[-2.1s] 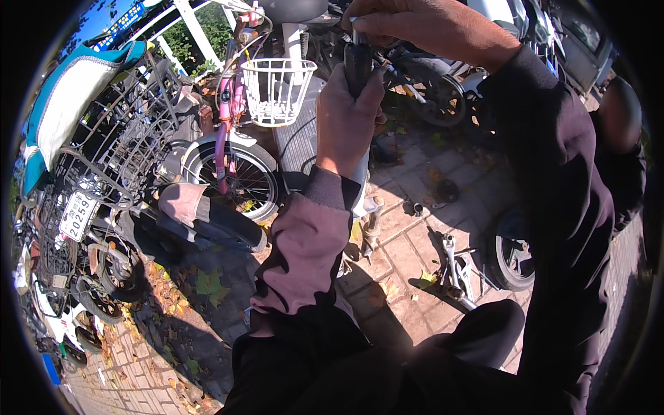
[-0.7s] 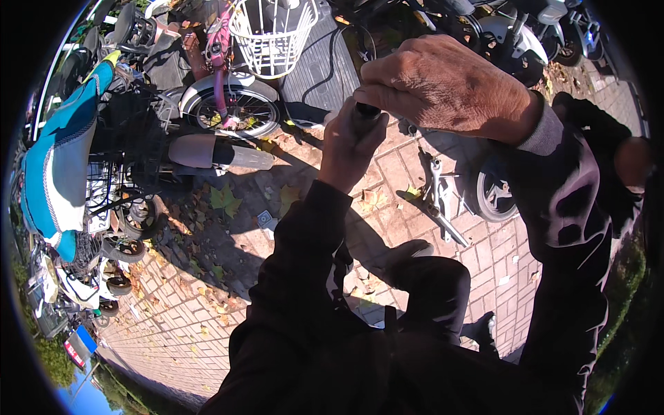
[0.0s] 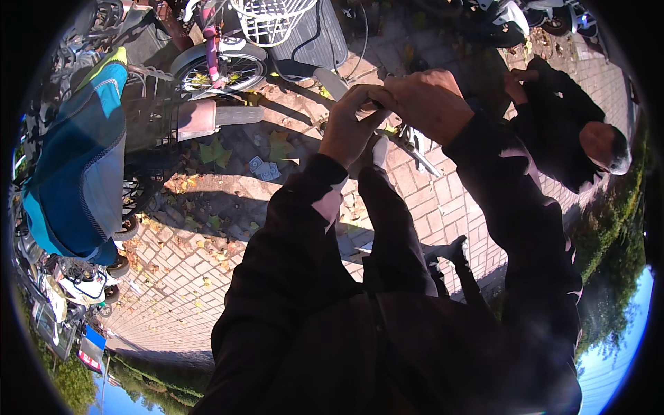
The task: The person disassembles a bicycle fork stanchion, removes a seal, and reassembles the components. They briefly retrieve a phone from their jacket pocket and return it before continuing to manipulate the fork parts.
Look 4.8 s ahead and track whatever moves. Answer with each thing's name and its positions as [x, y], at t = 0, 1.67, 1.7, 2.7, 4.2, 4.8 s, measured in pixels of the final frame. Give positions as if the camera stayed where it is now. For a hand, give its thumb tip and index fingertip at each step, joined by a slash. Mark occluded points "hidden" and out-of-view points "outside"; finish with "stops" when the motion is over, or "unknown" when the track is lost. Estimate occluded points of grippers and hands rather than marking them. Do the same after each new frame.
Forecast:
dark metal fork stanchion tube: [368, 107] hidden hidden hidden [379, 96] [376, 93]
left hand: [389, 114]/[390, 105] [359, 114]/[353, 92] [358, 113]/[353, 93] [334, 109]/[332, 95] [373, 118]/[370, 98] [353, 136]/[340, 111]
right hand: [378, 101]/[392, 94] [359, 113]/[370, 101] [363, 117]/[374, 105] [492, 194]/[499, 183] [373, 107]/[381, 96] [377, 106]/[385, 101]

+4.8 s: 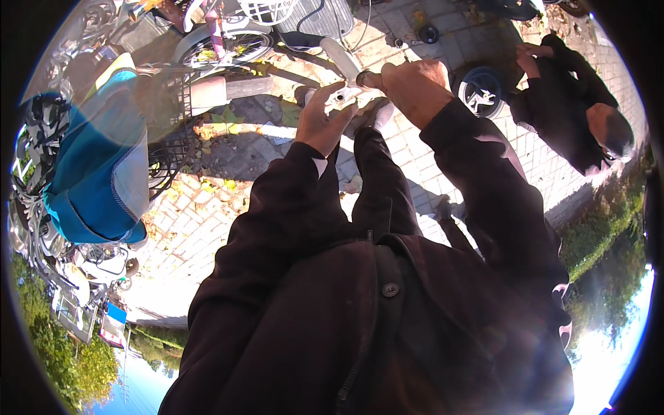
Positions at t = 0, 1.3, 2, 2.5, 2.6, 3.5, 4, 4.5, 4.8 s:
black smartphone: hidden hidden hidden hidden hidden [438, 267] [359, 219] [314, 195] [313, 172]
left hand: [356, 110]/[343, 86] [489, 359]/[503, 346] [504, 347]/[528, 333] [520, 370]/[542, 361] [500, 371]/[517, 363] [26, 212]/outside [103, 138]/[421, 52] [115, 122]/[338, 60] [118, 112]/[312, 38]
right hand: [377, 83]/[385, 78] [537, 401]/[515, 381] [549, 399]/[539, 378] [531, 404]/[531, 387] [531, 411]/[529, 397] [515, 269]/[401, 266] [446, 259]/[384, 221] [375, 245]/[402, 170] [429, 246]/[453, 165]

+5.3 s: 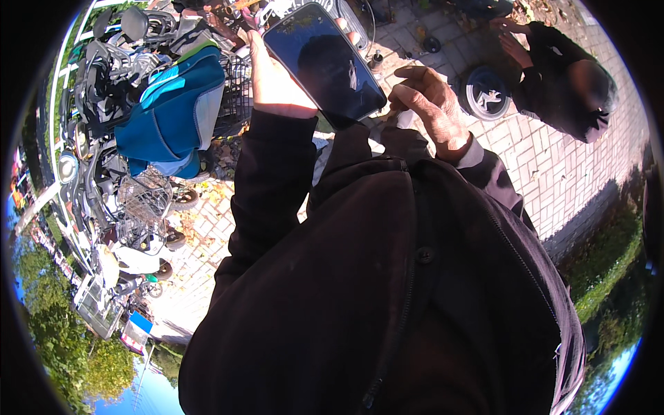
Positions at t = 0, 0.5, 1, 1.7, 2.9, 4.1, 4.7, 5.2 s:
black smartphone: [325, 66] [327, 70] [331, 73] [339, 74] hidden [346, 76] [347, 81] [349, 67]
left hand: [248, 32]/[319, 14] [273, 22]/[329, 13] [338, 16]/[369, 23] [352, 20]/[370, 24] unknown
right hand: [398, 89]/[397, 74] [398, 93]/[394, 77] [390, 103]/[390, 85] [365, 115]/[379, 81] [391, 96]/[399, 74] [387, 94]/[377, 59] [393, 94]/[380, 66] [413, 69]/[368, 86]

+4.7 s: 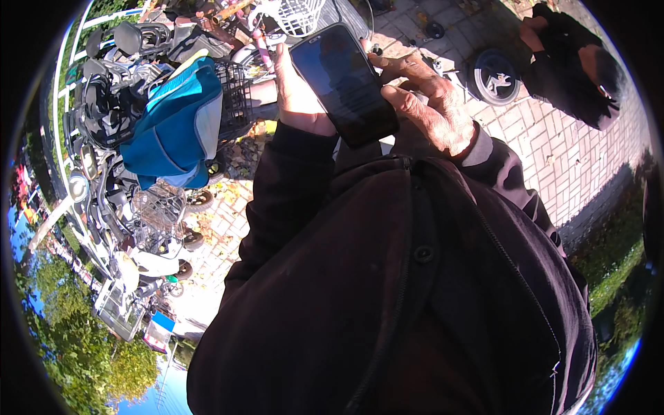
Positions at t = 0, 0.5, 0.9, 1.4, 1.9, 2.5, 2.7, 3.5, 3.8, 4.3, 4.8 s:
black smartphone: [343, 85] [345, 69] [362, 81] [370, 98] [376, 98] [377, 104] [374, 119] hidden hidden hidden hidden
left hand: [277, 47]/[340, 31] [277, 37]/[333, 19] [280, 50]/[331, 37] [298, 59]/[344, 67] [344, 75]/[353, 70] [335, 101]/[353, 73] [362, 125]/[361, 107] [453, 299]/[488, 284] [487, 275]/[476, 272] [460, 222]/[462, 221] [477, 256]/[480, 251]
right hand: [391, 98]/[377, 67] [413, 66]/[367, 86] [414, 75]/[372, 90] [421, 111]/[396, 107] [420, 113]/[396, 98] [430, 109]/[391, 111] [423, 119]/[385, 118] [540, 213]/[513, 196] [546, 228]/[522, 204] [540, 233]/[518, 210] [538, 234]/[513, 213]

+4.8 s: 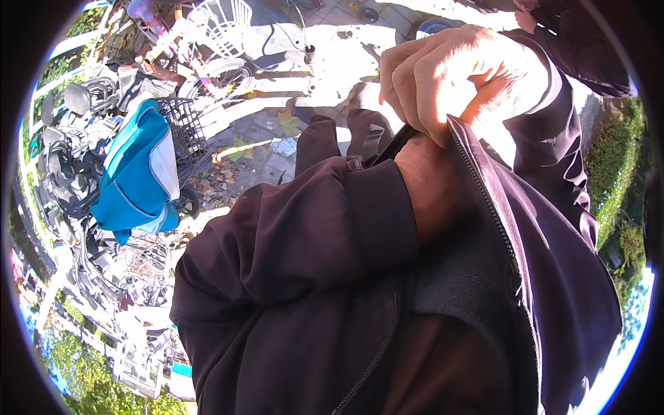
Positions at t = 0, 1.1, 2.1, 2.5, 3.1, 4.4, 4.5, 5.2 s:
left hand: [456, 223]/[459, 217] [429, 223]/[441, 221] [377, 216]/[385, 218] [296, 163]/[298, 155] [323, 56]/[315, 49] stops
right hand: [514, 177]/[479, 163] [450, 200]/[420, 177] [365, 206]/[334, 179] [333, 41]/[333, 29] [320, 48]/[314, 45] [315, 45]/[322, 45] [314, 45]/[321, 45] [323, 53]/[327, 50]

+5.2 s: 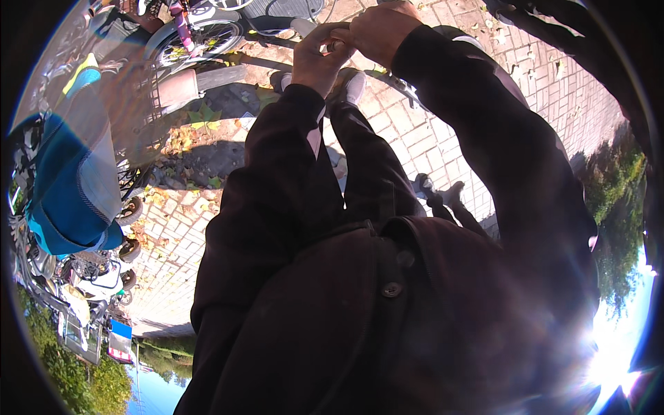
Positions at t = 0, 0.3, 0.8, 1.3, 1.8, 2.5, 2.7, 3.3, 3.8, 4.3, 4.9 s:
right hand: [359, 45]/[365, 42] [355, 49]/[363, 43] [355, 43]/[362, 37] [349, 41]/[364, 38] [347, 46]/[355, 32] [353, 48]/[364, 45] [352, 38]/[365, 37] [345, 39]/[357, 37] [343, 39]/[357, 37] [355, 47]/[372, 43] [353, 41]/[362, 37]

